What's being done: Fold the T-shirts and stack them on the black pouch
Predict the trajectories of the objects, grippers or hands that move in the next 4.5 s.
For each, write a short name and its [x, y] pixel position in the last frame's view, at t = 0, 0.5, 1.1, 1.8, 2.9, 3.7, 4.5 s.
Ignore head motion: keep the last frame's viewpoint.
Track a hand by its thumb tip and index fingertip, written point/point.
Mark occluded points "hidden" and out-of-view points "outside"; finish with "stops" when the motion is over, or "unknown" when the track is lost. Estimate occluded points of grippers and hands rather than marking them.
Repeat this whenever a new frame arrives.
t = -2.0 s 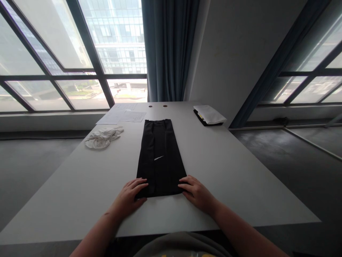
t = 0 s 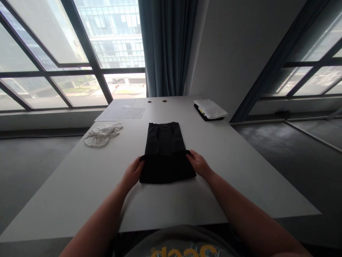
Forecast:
black T-shirt: [166, 153] [166, 150] [166, 151] [168, 152] [168, 145] [168, 149] [166, 155]
left hand: [144, 161]/[146, 161] [148, 154]/[148, 151] [149, 170]/[146, 160] [150, 157]/[151, 151] [150, 152]/[149, 145] [149, 171]/[151, 166] [141, 184]/[141, 184]
right hand: [186, 154]/[185, 158] [184, 152]/[184, 149] [188, 170]/[185, 167] [185, 163]/[184, 156] [187, 151]/[186, 145] [194, 175]/[192, 176] [195, 178]/[193, 180]

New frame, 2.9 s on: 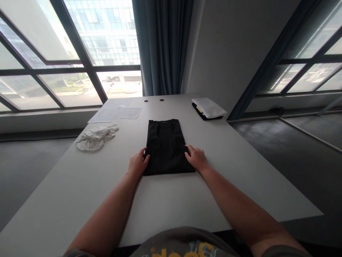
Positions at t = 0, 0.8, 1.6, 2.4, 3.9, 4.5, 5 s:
black T-shirt: [166, 147] [167, 152] [164, 159] stops
left hand: [148, 155]/[146, 148] [148, 176]/[149, 170] [139, 191]/[140, 191] [162, 194]/[166, 189] [142, 185]/[141, 183] [139, 188]/[140, 183] [146, 165]/[147, 162]
right hand: [187, 152]/[186, 146] [195, 179]/[193, 180] [195, 182]/[194, 185] [182, 194]/[173, 190] [171, 176]/[168, 162] [153, 166]/[152, 166] [154, 163]/[151, 161]

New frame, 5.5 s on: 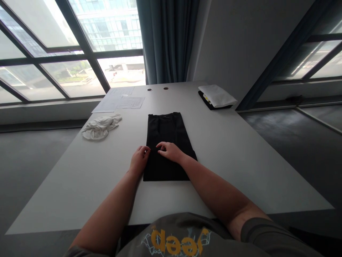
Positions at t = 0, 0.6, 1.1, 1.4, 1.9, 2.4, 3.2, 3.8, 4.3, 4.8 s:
black T-shirt: [167, 146] [168, 147] [168, 148] [167, 150] [167, 150] [166, 151] stops
left hand: [149, 151]/[150, 151] [152, 157]/[152, 153] [152, 173]/[149, 160] [145, 170]/[142, 161] [146, 157]/[144, 160] [142, 160]/[140, 163] [140, 184]/[139, 176] [145, 170]/[144, 160] [142, 165]/[142, 158] [142, 161]/[144, 161]
right hand: [158, 152]/[156, 149] [158, 153]/[157, 152] [169, 167]/[164, 156] [187, 158]/[186, 155] [189, 155]/[189, 154] [188, 154]/[187, 154] [186, 157]/[185, 154] [180, 167]/[177, 156] [180, 169]/[178, 157] [154, 155]/[153, 155]

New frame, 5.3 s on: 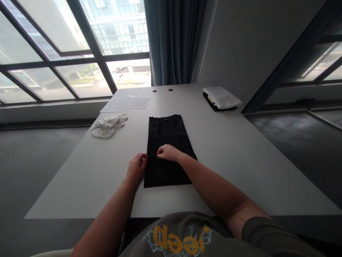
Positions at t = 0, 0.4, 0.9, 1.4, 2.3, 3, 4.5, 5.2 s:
black T-shirt: [168, 151] [168, 151] [169, 151] [169, 150] [169, 152] [171, 164] stops
left hand: [146, 158]/[148, 158] [146, 158]/[148, 158] [146, 158]/[145, 156] [157, 165]/[160, 160] [148, 162]/[151, 152] [151, 164]/[154, 156] [151, 122]/[152, 119] [152, 130]/[153, 129]
right hand: [159, 156]/[158, 157] [161, 156]/[161, 158] [156, 157]/[160, 157] [169, 160]/[168, 154] [192, 168]/[188, 156] [196, 170]/[190, 161] [187, 120]/[185, 117] [189, 129]/[188, 127]

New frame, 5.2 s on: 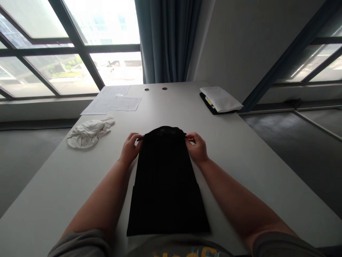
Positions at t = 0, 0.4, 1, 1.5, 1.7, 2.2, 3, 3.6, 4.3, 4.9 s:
black T-shirt: [166, 181] [167, 187] [167, 191] [169, 190] [168, 189] [168, 189] [169, 187] [169, 189] [169, 179] [168, 184]
left hand: [142, 140]/[143, 138] [137, 164]/[142, 162] [141, 170]/[141, 171] [165, 160]/[165, 148] [161, 158]/[161, 148] [144, 159]/[141, 148] [142, 145]/[142, 147] [153, 151]/[155, 146] [154, 151]/[153, 141] [145, 200]/[149, 187]
right hand: [186, 139]/[185, 136] [191, 160]/[184, 160] [194, 164]/[188, 167] [168, 157]/[168, 145] [170, 155]/[171, 145] [174, 155]/[175, 143] [186, 146]/[185, 144] [177, 154]/[172, 145] [176, 145]/[177, 137] [196, 197]/[187, 182]

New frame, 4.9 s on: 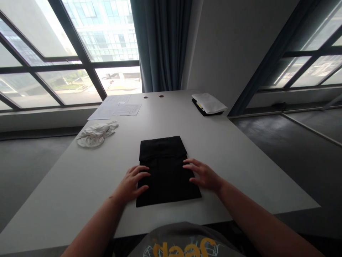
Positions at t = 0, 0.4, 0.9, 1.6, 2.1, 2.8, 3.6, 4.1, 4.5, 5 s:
black T-shirt: [166, 170] [165, 164] [165, 151] [165, 144] [165, 142] [171, 150] [168, 155] [171, 156] stops
left hand: [147, 183]/[150, 174] [148, 198]/[152, 177] [141, 173]/[148, 165] [147, 157]/[149, 154] [150, 157]/[151, 151] [147, 156]/[149, 152] [147, 151]/[146, 153] [157, 146]/[158, 146] [155, 146]/[155, 146] [173, 159]/[170, 149]
right hand: [189, 178]/[182, 167] [188, 191]/[178, 173] [194, 169]/[182, 160] [187, 166]/[179, 154] [189, 158]/[180, 151] [194, 150]/[191, 152] [186, 145]/[187, 145] [189, 146]/[189, 145] [188, 145]/[188, 145] [174, 151]/[173, 142]

